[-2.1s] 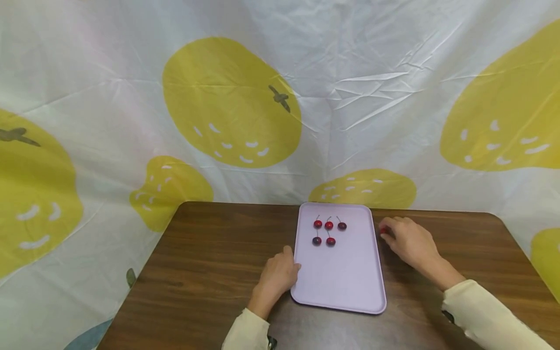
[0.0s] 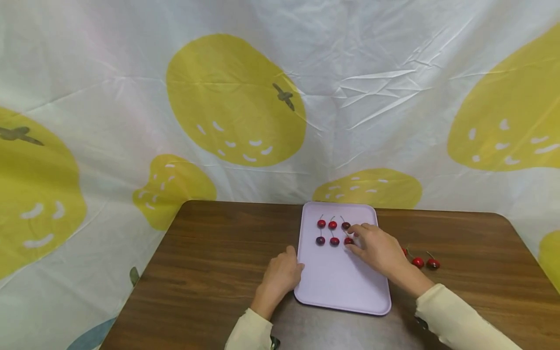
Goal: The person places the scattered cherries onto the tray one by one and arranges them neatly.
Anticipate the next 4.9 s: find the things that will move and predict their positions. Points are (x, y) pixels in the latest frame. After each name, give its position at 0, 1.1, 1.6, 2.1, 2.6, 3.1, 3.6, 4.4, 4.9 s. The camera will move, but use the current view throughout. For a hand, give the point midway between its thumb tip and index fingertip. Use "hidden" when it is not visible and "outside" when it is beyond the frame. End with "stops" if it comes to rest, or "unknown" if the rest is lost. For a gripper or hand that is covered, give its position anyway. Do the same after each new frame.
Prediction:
red cherry: (404, 252) (401, 251) (400, 251) (393, 247) (352, 244) (329, 254) (322, 259) stops
right hand: (347, 236) (393, 244) (395, 247) (388, 244) (351, 241) (329, 252) (323, 256) (321, 256) (335, 245)

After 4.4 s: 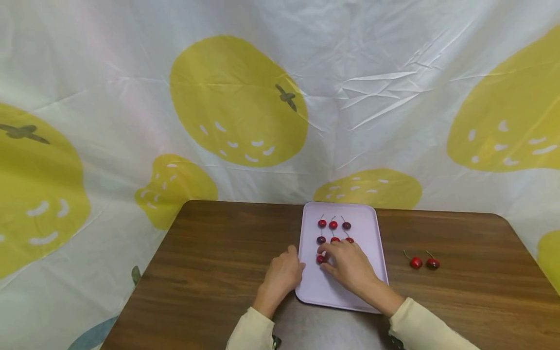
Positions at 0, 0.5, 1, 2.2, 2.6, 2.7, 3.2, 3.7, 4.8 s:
red cherry: (416, 262) (416, 262) hidden (417, 261) (406, 255) (398, 253) (361, 259) (342, 261) (334, 261)
right hand: (322, 255) (336, 245) (374, 246) (408, 253) (399, 252) (390, 252) (358, 257) (338, 259) (333, 256)

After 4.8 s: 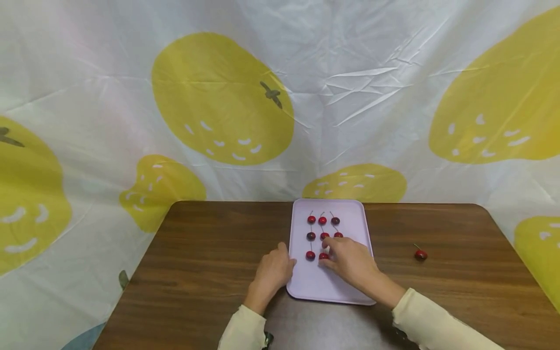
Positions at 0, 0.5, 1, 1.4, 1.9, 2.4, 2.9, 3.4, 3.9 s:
dark red cherry: (421, 255) (421, 255) (420, 254) (420, 254) (421, 254) (397, 249) (356, 252) (343, 260) (341, 259)
right hand: (323, 251) (361, 248) (403, 247) (413, 250) (414, 251) (391, 245) (353, 250) (341, 258) (339, 257)

